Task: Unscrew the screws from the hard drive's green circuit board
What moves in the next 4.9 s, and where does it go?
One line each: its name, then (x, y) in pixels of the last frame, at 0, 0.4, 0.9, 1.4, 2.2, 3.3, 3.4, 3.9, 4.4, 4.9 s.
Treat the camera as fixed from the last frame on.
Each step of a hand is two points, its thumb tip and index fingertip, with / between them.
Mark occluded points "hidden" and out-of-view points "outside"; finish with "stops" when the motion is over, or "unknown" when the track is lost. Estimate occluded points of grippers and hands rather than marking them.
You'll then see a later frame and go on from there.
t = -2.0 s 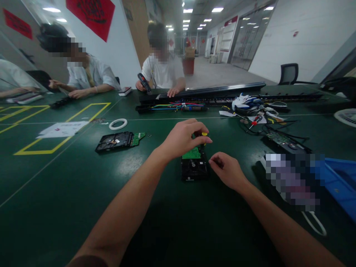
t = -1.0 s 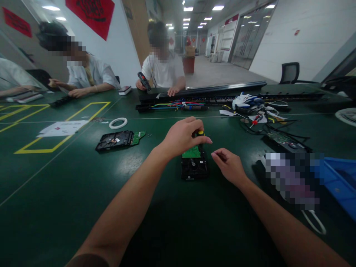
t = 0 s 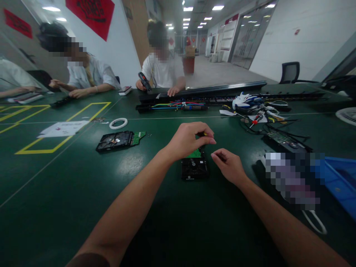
left hand: (215, 140)/(212, 139) (210, 139)/(208, 131) (203, 134)/(213, 133) (208, 135)/(214, 133) (210, 139)/(206, 135) (209, 137)/(211, 134) (210, 136)/(211, 134) (208, 136)/(213, 133) (206, 135)/(216, 131) (206, 134)/(216, 130)
right hand: (212, 155)/(212, 157) (212, 155)/(212, 157) (212, 155)/(212, 157) (212, 155)/(212, 157) (213, 155)/(212, 156) (221, 146)/(219, 144) (223, 146)/(218, 144) (223, 150)/(217, 149) (224, 149)/(222, 143) (226, 150)/(224, 145)

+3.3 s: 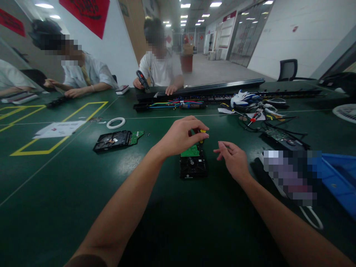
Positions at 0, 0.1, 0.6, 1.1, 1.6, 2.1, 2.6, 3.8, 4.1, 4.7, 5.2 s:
yellow and black screwdriver: (202, 136) (202, 137) (202, 136) (203, 137) (203, 137) (203, 136) (204, 136) (205, 137) (204, 137) (212, 138) (213, 137)
left hand: (208, 135)/(209, 132) (208, 135)/(209, 132) (206, 134)/(212, 131) (205, 133)/(214, 129) (204, 132)/(214, 129) (204, 133)/(215, 129) (205, 132)/(215, 129) (207, 134)/(214, 130) (210, 138)/(207, 134) (192, 152)/(194, 140) (182, 181)/(187, 149)
right hand: (220, 144)/(218, 142) (221, 144)/(217, 142) (222, 148)/(215, 147) (223, 147)/(221, 141) (225, 148)/(223, 143) (229, 155)/(226, 147) (226, 161)/(221, 156) (216, 148)/(209, 148) (209, 148)/(209, 136) (210, 145)/(212, 129) (209, 141)/(210, 131)

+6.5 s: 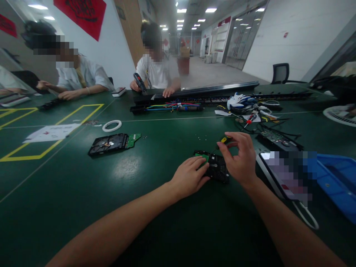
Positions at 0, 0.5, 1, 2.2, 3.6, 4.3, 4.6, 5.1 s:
left hand: (210, 178)/(211, 166) (208, 177)/(209, 165) (200, 175)/(198, 160) (197, 174)/(198, 161) (189, 161)/(190, 165) (191, 162)/(190, 164) (192, 162)/(192, 161) (201, 177)/(203, 162)

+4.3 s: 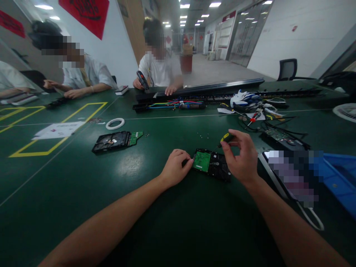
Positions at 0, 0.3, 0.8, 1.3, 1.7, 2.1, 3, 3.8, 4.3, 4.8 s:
left hand: (192, 160)/(191, 162) (192, 160)/(193, 159) (201, 175)/(205, 160) (202, 175)/(205, 161) (201, 175)/(205, 160) (195, 164)/(194, 163) (197, 165)/(198, 160) (198, 166)/(199, 159) (198, 166)/(199, 160) (200, 172)/(203, 159)

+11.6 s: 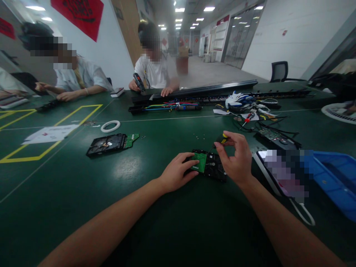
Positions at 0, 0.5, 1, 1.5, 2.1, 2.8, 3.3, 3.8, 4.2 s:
yellow and black screwdriver: (222, 139) (220, 139) (218, 136) (216, 135) (198, 130) (193, 126) (198, 127) (198, 127) (194, 128)
black hard drive with green circuit board: (208, 165) (208, 164) (207, 163) (205, 163) (190, 154) stops
left hand: (197, 173)/(200, 161) (197, 173)/(200, 161) (227, 190)/(232, 180) (227, 182)/(227, 176) (201, 177)/(207, 169) (199, 176)/(206, 170) (198, 175)/(205, 170) (200, 172)/(197, 152) (201, 173)/(189, 148)
right hand: (219, 144)/(224, 132) (219, 144)/(222, 130) (217, 142)/(219, 128) (214, 141)/(215, 127) (200, 127)/(196, 123) (193, 121)/(190, 121) (199, 123)/(196, 122) (200, 124)/(195, 121) (196, 126)/(191, 122)

